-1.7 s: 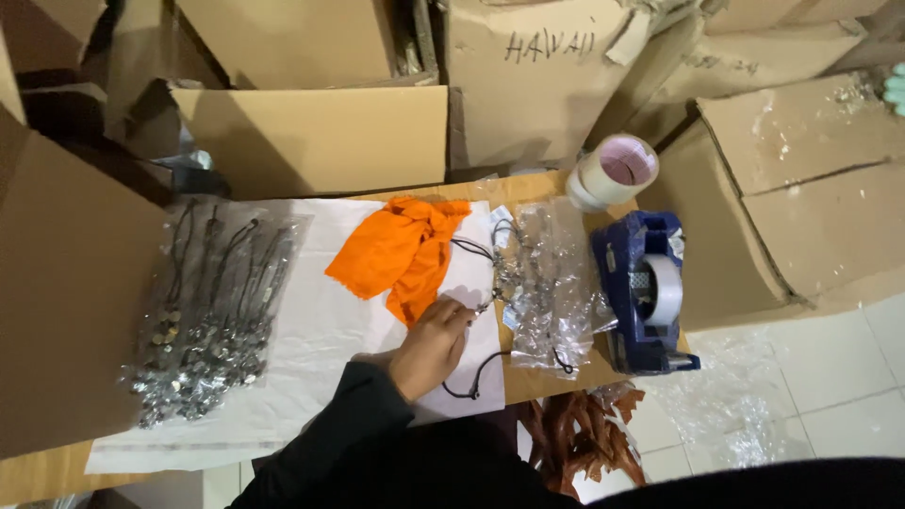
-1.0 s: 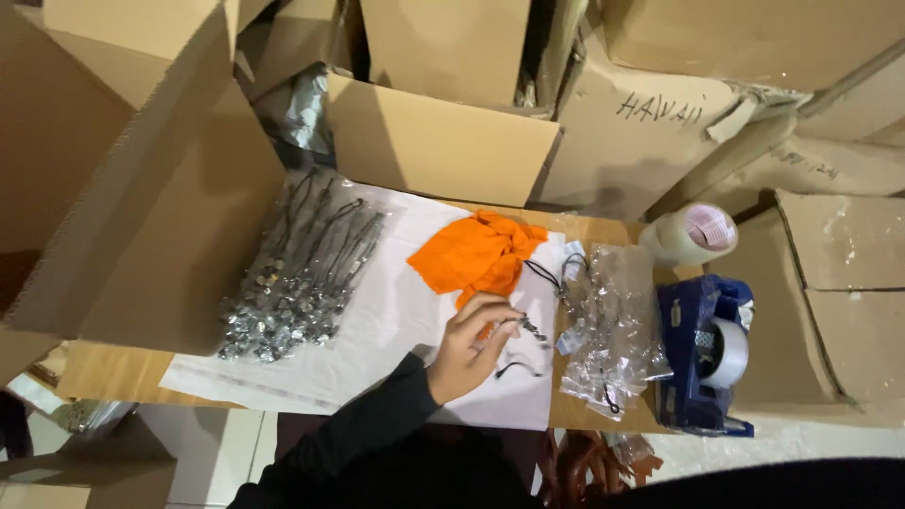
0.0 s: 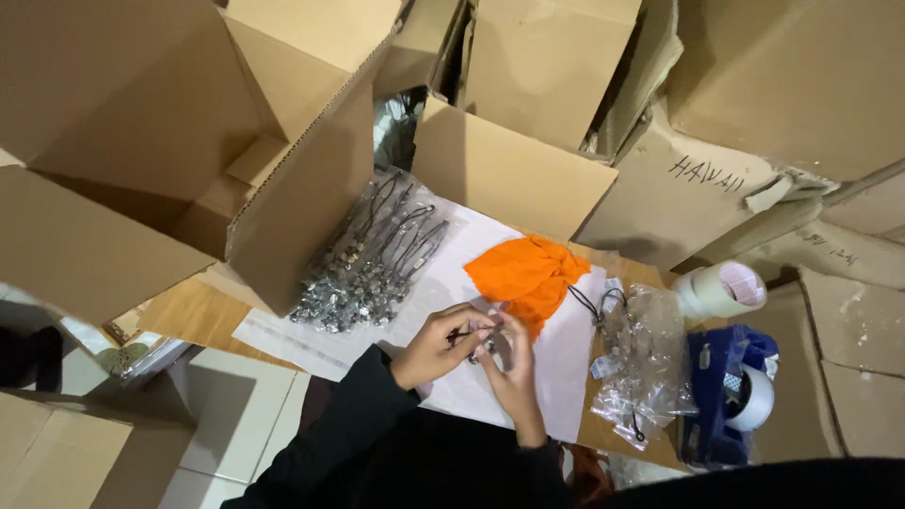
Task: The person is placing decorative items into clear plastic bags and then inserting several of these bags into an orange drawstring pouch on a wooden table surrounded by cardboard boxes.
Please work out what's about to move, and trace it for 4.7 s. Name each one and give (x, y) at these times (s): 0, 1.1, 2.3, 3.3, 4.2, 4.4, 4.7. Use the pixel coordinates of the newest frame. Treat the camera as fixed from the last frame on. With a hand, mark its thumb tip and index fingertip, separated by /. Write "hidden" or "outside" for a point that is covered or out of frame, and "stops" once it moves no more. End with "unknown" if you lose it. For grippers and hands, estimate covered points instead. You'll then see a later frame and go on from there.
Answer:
black cord necklace with metal beads: (478, 346) (490, 355) (495, 345) (505, 323) (491, 306) (495, 309) (481, 306)
left hand: (485, 333)/(493, 326) (478, 346)/(483, 346) (472, 335)/(477, 337) (467, 319)/(472, 306) (451, 305)/(466, 290) (452, 307)/(464, 293) (452, 321)/(467, 286)
right hand: (481, 346)/(498, 319) (518, 344)/(515, 340) (519, 339)/(517, 335) (530, 337)/(532, 332) (489, 347)/(500, 321) (506, 380)/(514, 343) (477, 310)/(473, 293)

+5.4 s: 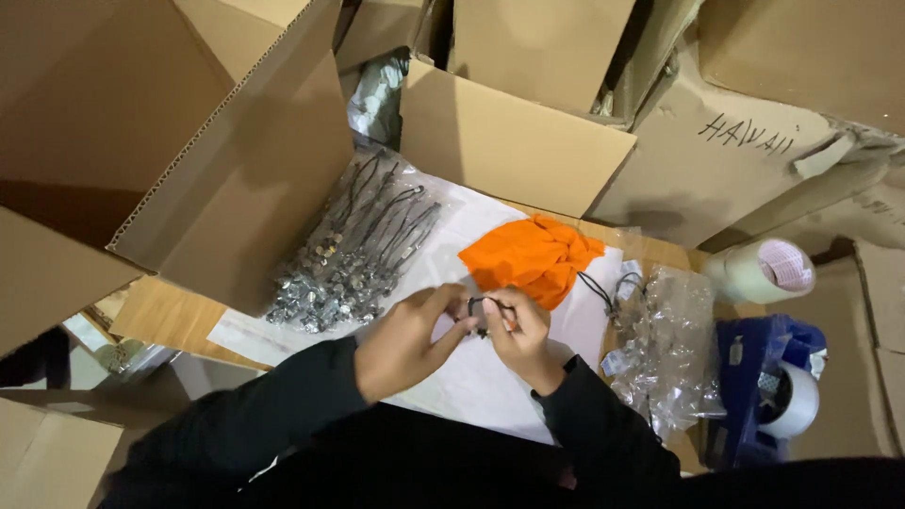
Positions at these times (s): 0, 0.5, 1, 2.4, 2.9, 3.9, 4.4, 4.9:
black cord necklace with metal beads: (479, 317) (488, 312) (484, 300) (484, 304) (483, 306) (481, 307) (480, 305) (485, 298)
left hand: (467, 321)/(468, 300) (491, 274)/(494, 263) (477, 263)/(483, 251) (478, 262)/(483, 261) (480, 266)/(485, 264) (487, 266)/(493, 264) (486, 269)/(488, 263) (485, 267)/(485, 262)
right hand: (489, 299)/(487, 299) (510, 272)/(510, 271) (484, 270)/(489, 266) (493, 272)/(492, 265) (488, 262)/(486, 257) (492, 265)/(491, 258) (489, 265)/(486, 260) (490, 269)/(484, 264)

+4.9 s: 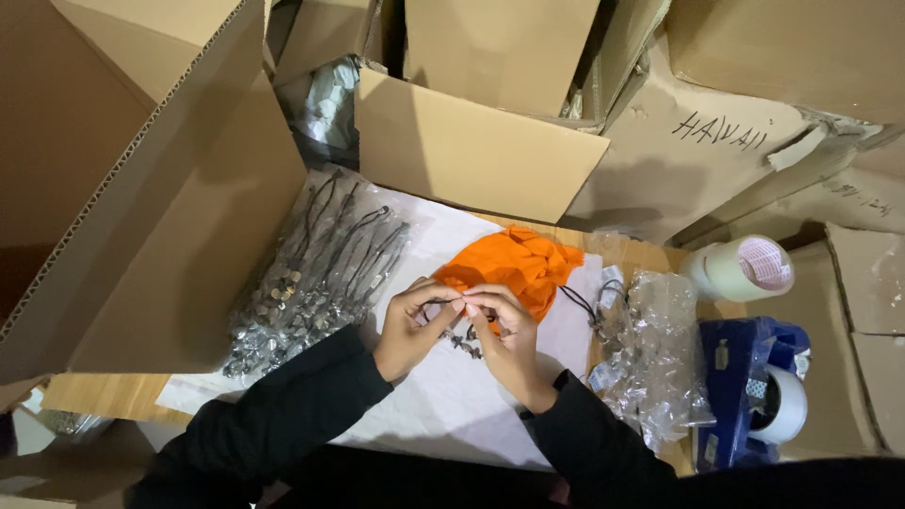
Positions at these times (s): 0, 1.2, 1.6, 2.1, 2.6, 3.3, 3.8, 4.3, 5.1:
right hand: (470, 305)/(463, 300) (475, 302)/(488, 320) (474, 301)/(485, 321) (475, 303)/(486, 295) (479, 299)/(489, 294) (474, 305)/(487, 305) (471, 303)/(482, 313) (477, 302)/(489, 307) (478, 302)/(497, 328)

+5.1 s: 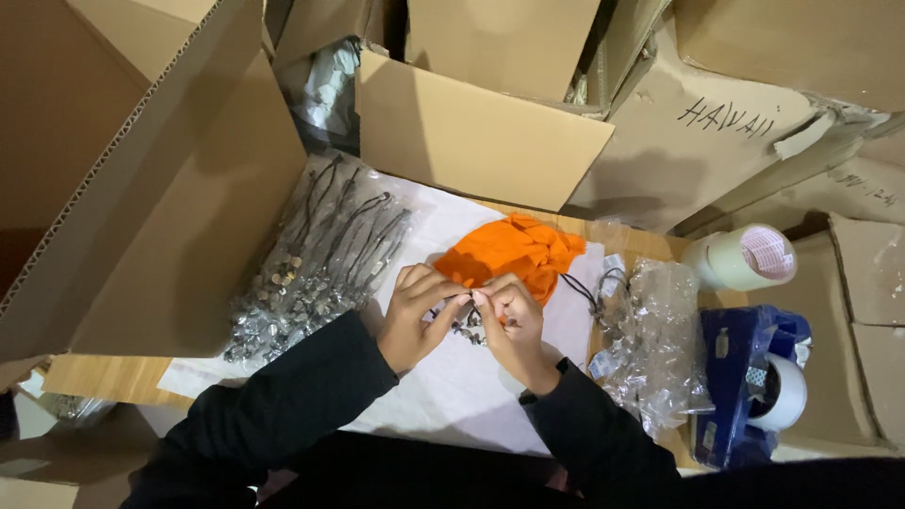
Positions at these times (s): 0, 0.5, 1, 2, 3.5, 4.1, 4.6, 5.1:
orange cloth: (513, 253) (513, 253) (513, 253) (513, 253) (513, 253) (520, 272) (487, 294) (490, 307)
left hand: (466, 297)/(468, 297) (469, 299)/(466, 295) (465, 300)/(467, 291) (460, 292)/(468, 295) (454, 296)/(464, 309) (438, 305)/(458, 320) (447, 294)/(458, 305) (471, 311)/(473, 303)
right hand: (477, 293)/(496, 319) (477, 291)/(491, 314) (474, 290)/(489, 309) (478, 290)/(491, 305) (474, 299)/(475, 286) (549, 263)/(548, 262) (522, 271)/(526, 288) (486, 291)/(500, 313)

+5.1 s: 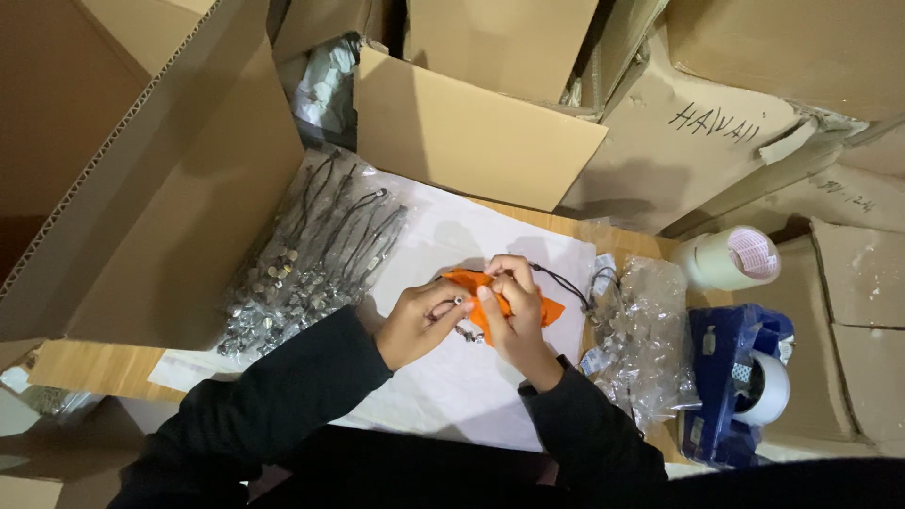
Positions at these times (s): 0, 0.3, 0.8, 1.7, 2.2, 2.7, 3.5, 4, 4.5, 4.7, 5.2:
black cord necklace with metal beads: (461, 320) (450, 317) (443, 315) (449, 317) (456, 323) (453, 319) (460, 319) stops
orange cloth: (488, 301) (474, 299) (453, 288) (467, 287) (470, 291) (473, 288) (484, 289) (480, 293) (471, 295) (473, 295) (480, 296)
left hand: (469, 306)/(471, 297) (445, 279)/(448, 276) (415, 261)/(419, 254) (448, 279)/(451, 283) (458, 284)/(463, 280) (458, 285)/(462, 287) stops
right hand: (484, 285)/(497, 307) (474, 285)/(501, 301) (462, 302)/(477, 310) (461, 291)/(463, 286) (476, 289)/(474, 280) (470, 285)/(473, 277) (496, 270)/(503, 271) (494, 278)/(500, 277) (468, 285)/(468, 286) (473, 284)/(474, 285) (482, 281)/(491, 284)

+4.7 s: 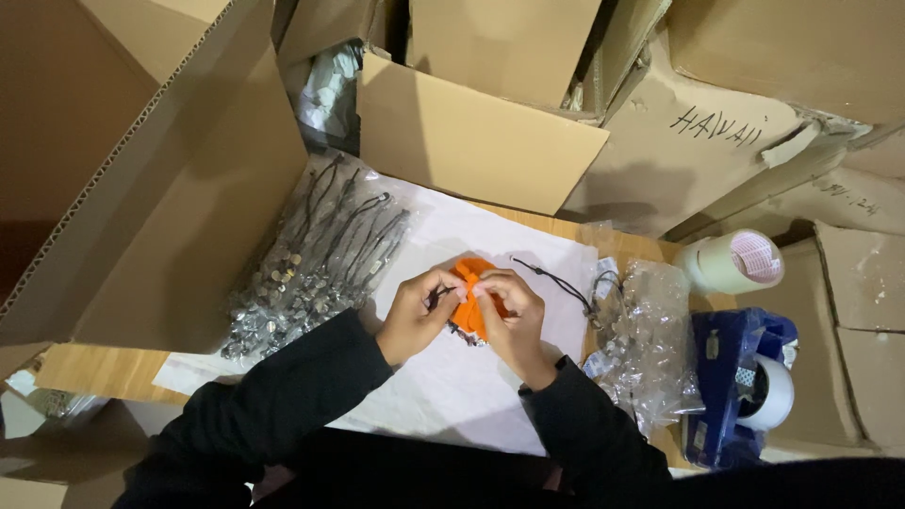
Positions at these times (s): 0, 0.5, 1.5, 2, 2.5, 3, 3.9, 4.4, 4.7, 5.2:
orange cloth: (475, 297) (482, 298) (481, 296) (465, 296) (468, 304) (468, 308) (468, 310) (466, 316) (461, 318) (456, 329)
left hand: (460, 288)/(465, 291) (461, 290)/(466, 292) (452, 281)/(456, 280) (459, 293)/(463, 291) (461, 295)/(471, 290) (457, 292)/(465, 281) (462, 296)/(467, 291) (459, 288)/(460, 286) (437, 267)/(436, 269) (377, 227)/(381, 224)
right hand: (475, 287)/(476, 287) (485, 283)/(494, 286) (494, 275)/(494, 269) (468, 292)/(463, 275) (475, 288)/(458, 290) (475, 286)/(459, 287) (475, 287)/(458, 290) (472, 292)/(455, 289) (472, 300)/(458, 304) (470, 309)/(462, 322)

